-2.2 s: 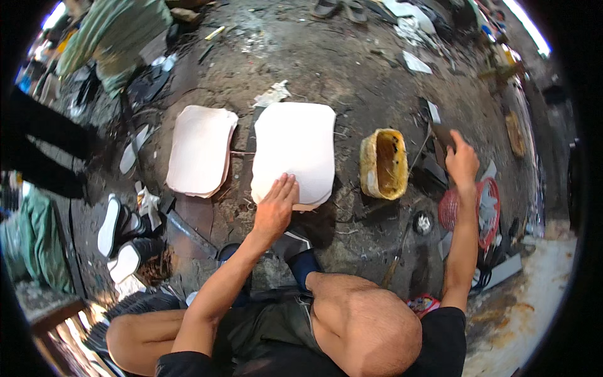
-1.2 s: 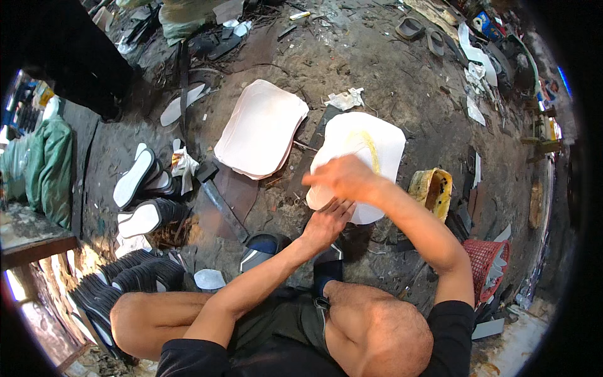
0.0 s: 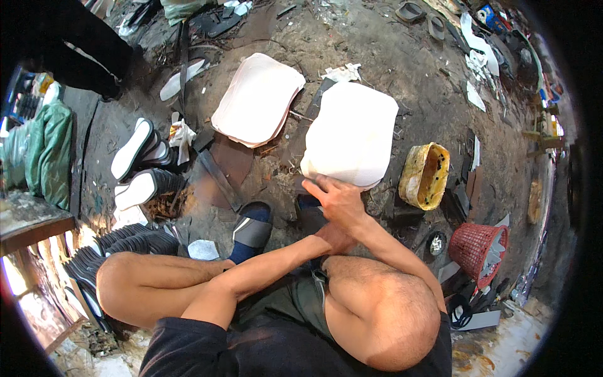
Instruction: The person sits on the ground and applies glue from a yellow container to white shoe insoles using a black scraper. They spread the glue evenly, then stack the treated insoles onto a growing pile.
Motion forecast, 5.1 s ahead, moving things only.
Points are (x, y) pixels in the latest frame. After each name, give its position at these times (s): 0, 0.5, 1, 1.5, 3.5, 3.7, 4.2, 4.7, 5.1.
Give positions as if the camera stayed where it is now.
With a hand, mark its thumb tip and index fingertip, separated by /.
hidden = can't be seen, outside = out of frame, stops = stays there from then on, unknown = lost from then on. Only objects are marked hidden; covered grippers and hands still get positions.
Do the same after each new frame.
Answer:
black glue scraper: (314, 185) (360, 91) (400, 137) (392, 100) (386, 125) (367, 85) (345, 87) (308, 186) (382, 98)
left hand: (353, 240)/(361, 234) (347, 195)/(356, 183) (349, 191)/(355, 182) (345, 185)/(352, 177) (334, 192)/(347, 175) (330, 195)/(344, 177) (332, 181)/(349, 162) (351, 230)/(362, 217) (339, 193)/(352, 177)
right hand: (321, 194)/(312, 179) (376, 100)/(360, 90) (407, 147)/(402, 132) (401, 112)/(394, 93) (390, 122)/(400, 110) (366, 100)/(368, 89) (360, 96)/(351, 85) (312, 189)/(300, 175) (382, 112)/(373, 100)

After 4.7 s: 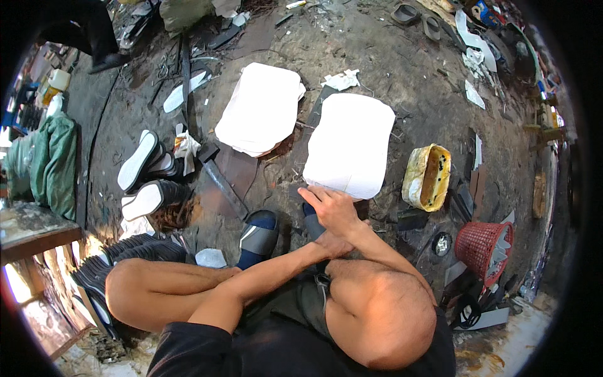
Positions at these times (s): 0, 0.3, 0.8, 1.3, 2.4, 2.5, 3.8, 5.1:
black glue scraper: (313, 193) (382, 104) (373, 118) (384, 126) (383, 163) (383, 165) (349, 146) (458, 186)
left hand: (357, 234)/(368, 222) (344, 199)/(356, 182) (343, 199)/(353, 186) (341, 187)/(354, 173) (331, 196)/(347, 183) (333, 195)/(348, 181) (333, 185)/(336, 164) (292, 134)/(281, 94)
right hand: (317, 195)/(305, 182) (383, 118)/(373, 106) (387, 123)/(374, 116) (393, 136)/(391, 120) (386, 173)/(384, 157) (389, 170)/(388, 154) (364, 153)/(354, 143) (456, 190)/(467, 184)

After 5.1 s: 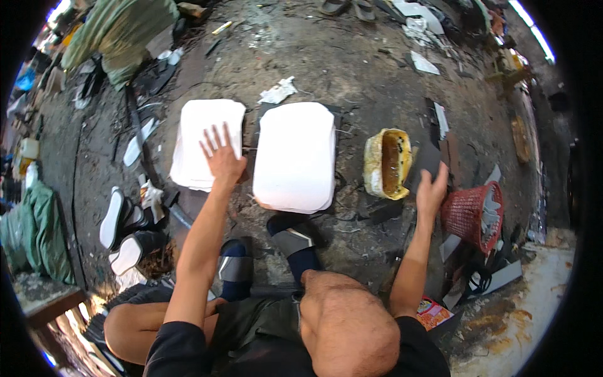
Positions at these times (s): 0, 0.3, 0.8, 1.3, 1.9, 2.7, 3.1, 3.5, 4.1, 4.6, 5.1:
black glue scraper: (423, 167) (394, 158) (436, 171) (353, 83) (267, 124) (281, 123) (288, 122) (287, 127) (316, 117) (304, 149) (315, 203)
left hand: (244, 159)/(224, 124) (244, 171)/(227, 163) (275, 183)/(296, 195) (296, 198)/(303, 176) (302, 210)/(309, 189) (336, 235)/(343, 217) (315, 211)/(323, 192) (313, 213)/(322, 194) (310, 202)/(319, 183) (303, 200)/(305, 184) (272, 189)/(264, 179)
right hand: (422, 172)/(433, 162) (398, 164)/(407, 154) (438, 190)/(438, 177) (358, 84)/(363, 66) (274, 134)/(267, 125) (278, 206)/(265, 200) (306, 121)/(286, 122) (302, 121)/(287, 128) (326, 130)/(319, 117) (321, 149)/(304, 146) (316, 217)/(301, 208)

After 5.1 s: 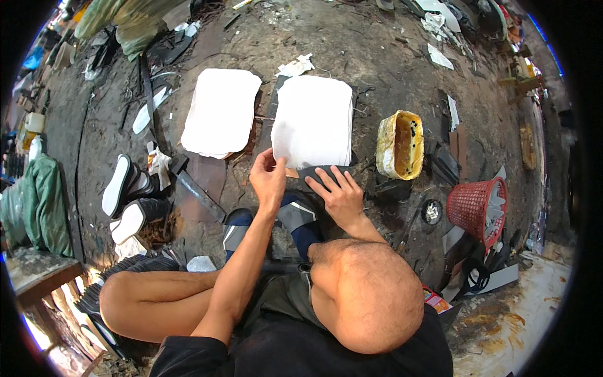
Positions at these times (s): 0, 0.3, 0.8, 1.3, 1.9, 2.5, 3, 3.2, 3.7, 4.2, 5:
black glue scraper: (325, 175) (336, 200) (340, 94) (218, 131) (206, 165) (315, 88) (295, 87) (279, 143) (318, 89) (338, 97) (327, 140)
white insole sheet: (312, 123) (287, 110) (216, 108) stops
left hand: (282, 159)/(274, 149) (258, 130)/(238, 120) (294, 161)/(292, 142) (332, 190)/(333, 170) (328, 188)/(328, 161) (311, 184)/(322, 164) (311, 172)/(323, 150) (324, 191)/(330, 173) (326, 183)/(336, 164) (319, 183)/(330, 166) (285, 155)/(286, 140)
right hand: (325, 189)/(310, 179) (347, 203)/(329, 190) (350, 106)/(346, 88) (226, 137)/(216, 138) (222, 168)/(208, 151) (317, 100)/(318, 87) (301, 94)/(296, 87) (289, 147)/(279, 140) (326, 101)/(315, 92) (350, 102)/(338, 98) (341, 147)/(333, 136)

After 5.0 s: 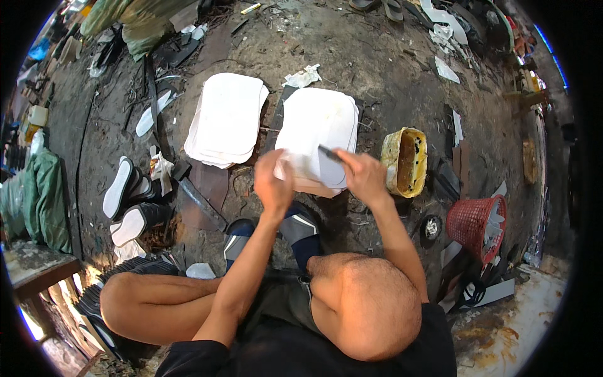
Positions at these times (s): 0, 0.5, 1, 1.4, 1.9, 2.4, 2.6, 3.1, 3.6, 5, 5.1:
black glue scraper: (332, 155) (317, 120) (318, 186) (338, 202) (420, 156) (435, 187) (455, 166) (337, 118) (266, 174) (351, 115) (356, 121)
white insole sheet: (316, 137) (312, 139) (316, 134) (265, 97) (226, 116) stops
left hand: (289, 167)/(291, 153) (280, 165)/(274, 152) (278, 167)/(276, 157) (242, 130)/(228, 120) (286, 178)/(300, 188) (309, 192)/(305, 193) (332, 204)/(335, 185) (308, 190)/(318, 171) (311, 194)/(318, 173) (326, 200)/(338, 186) (326, 200)/(338, 186)
right hand: (346, 161)/(338, 150) (339, 117)/(328, 106) (322, 195)/(307, 186) (359, 215)/(347, 198) (421, 157)/(431, 145) (441, 191)/(441, 177) (461, 169)/(458, 157) (345, 117)/(351, 103) (279, 164)/(265, 160) (358, 123)/(349, 114) (365, 128)/(358, 116)

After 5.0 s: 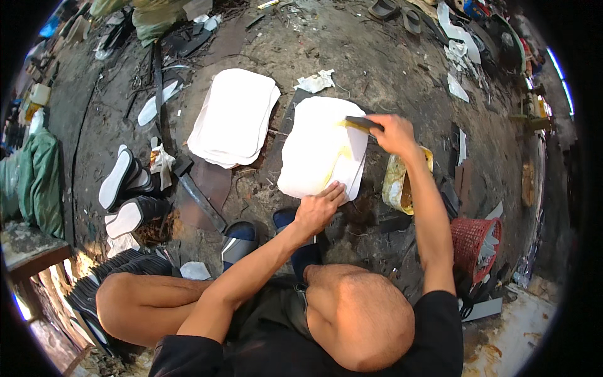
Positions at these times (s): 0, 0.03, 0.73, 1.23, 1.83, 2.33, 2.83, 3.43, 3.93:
black glue scraper: (364, 123) (368, 130) (323, 162) (340, 202) (367, 124) (330, 141) (294, 158) (336, 120) (370, 129)
white insole sheet: (323, 147) (323, 147) (321, 142) (321, 131) (237, 110) stops
left hand: (330, 206)/(343, 193) (330, 206)/(344, 193) (285, 176)/(278, 159) (284, 160)/(270, 146) (320, 196)/(331, 176) (305, 205)/(319, 186) (328, 217)/(335, 199) (330, 202)/(343, 183) (330, 203)/(343, 189)
right hand: (370, 132)/(362, 122) (376, 139)/(371, 125) (339, 169)/(324, 158) (341, 216)/(326, 206) (369, 124)/(376, 108) (281, 167)/(265, 169) (305, 162)/(296, 154) (349, 119)/(335, 111) (378, 136)/(371, 123)

